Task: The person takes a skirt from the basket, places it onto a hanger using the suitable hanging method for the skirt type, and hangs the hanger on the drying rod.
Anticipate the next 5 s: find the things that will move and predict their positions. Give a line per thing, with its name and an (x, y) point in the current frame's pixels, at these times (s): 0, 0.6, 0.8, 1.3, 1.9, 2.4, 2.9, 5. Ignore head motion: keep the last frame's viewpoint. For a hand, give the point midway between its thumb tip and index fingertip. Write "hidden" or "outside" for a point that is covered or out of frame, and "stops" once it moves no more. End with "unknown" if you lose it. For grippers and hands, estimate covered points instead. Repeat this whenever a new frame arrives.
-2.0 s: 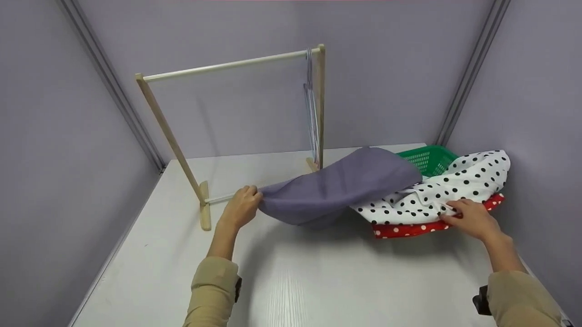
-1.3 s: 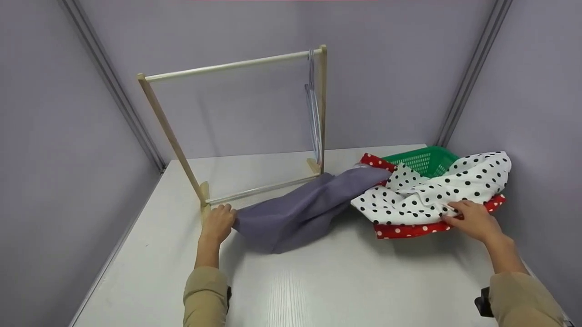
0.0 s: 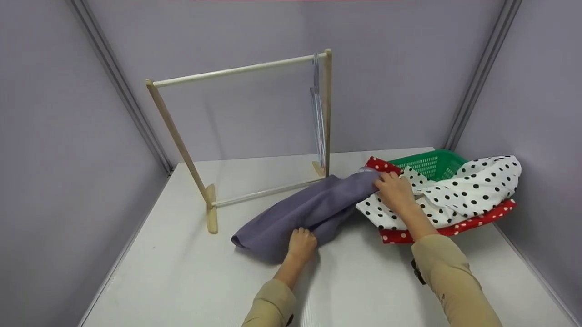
purple skirt: (305, 213) (303, 213) (306, 210) (303, 212) (296, 228) (297, 229) (298, 227) (295, 234)
left hand: (308, 241) (296, 237) (285, 229) (253, 209) (246, 244) (248, 244) (263, 229) unknown
right hand: (376, 188) (371, 189) (372, 185) (349, 183) (339, 245) (342, 256) (338, 259) (342, 251)

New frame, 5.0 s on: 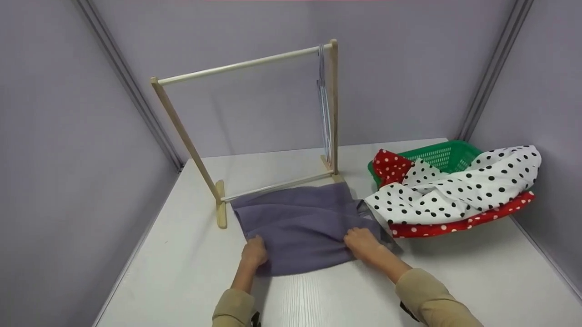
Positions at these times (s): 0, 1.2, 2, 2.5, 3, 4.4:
right hand: (351, 245) (354, 236) (359, 247) (358, 254) (346, 221) (338, 197)

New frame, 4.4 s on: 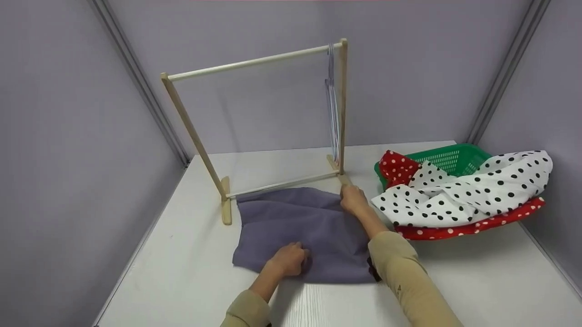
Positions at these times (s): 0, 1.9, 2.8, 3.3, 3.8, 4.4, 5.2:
light blue wire hanger: (330, 109) (330, 109) (330, 109) (331, 110) (321, 106) (319, 106) (285, 130)
left hand: (301, 264) (294, 248) (326, 153) (334, 149) (319, 140) (317, 139) (271, 177)
right hand: (344, 197) (344, 233) stops

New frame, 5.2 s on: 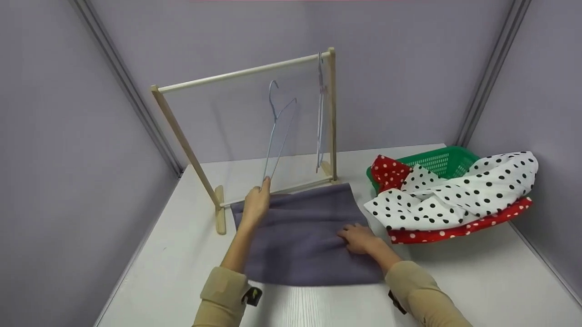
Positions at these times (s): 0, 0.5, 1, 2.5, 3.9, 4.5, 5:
light blue wire hanger: (276, 138) (243, 186) (228, 201) (224, 214) (245, 217) (260, 214) (271, 217)
left hand: (264, 185) (234, 231) (226, 249) (225, 259) (255, 255) (260, 264) (267, 258)
right hand: (342, 241) (338, 242) (294, 252) (271, 248) (275, 229) (277, 235) (269, 225)

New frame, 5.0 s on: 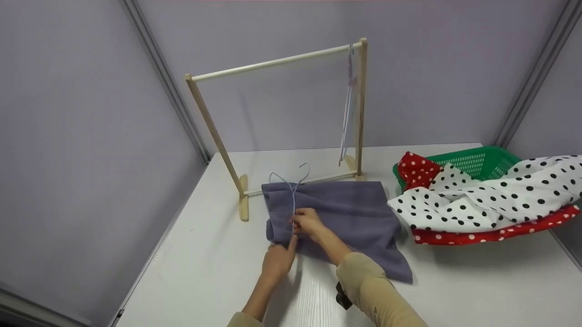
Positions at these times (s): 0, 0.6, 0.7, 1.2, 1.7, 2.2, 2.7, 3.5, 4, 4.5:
purple skirt: (336, 223) (336, 223) (336, 223) (336, 223) (326, 221) (324, 220) (328, 223) stops
light blue wire hanger: (293, 207) (305, 213) (306, 213) (315, 211) (333, 204) (345, 202) (340, 199) (337, 205) (336, 211) (338, 210)
left hand: (287, 246) (266, 219) (268, 215) (273, 202) (259, 205) (252, 214) (264, 243) (302, 246) (329, 251) (323, 249)
right hand: (291, 215) (305, 220) (306, 221) (316, 218) (335, 212) (344, 207) (341, 204) (334, 210) (336, 216) (335, 218)

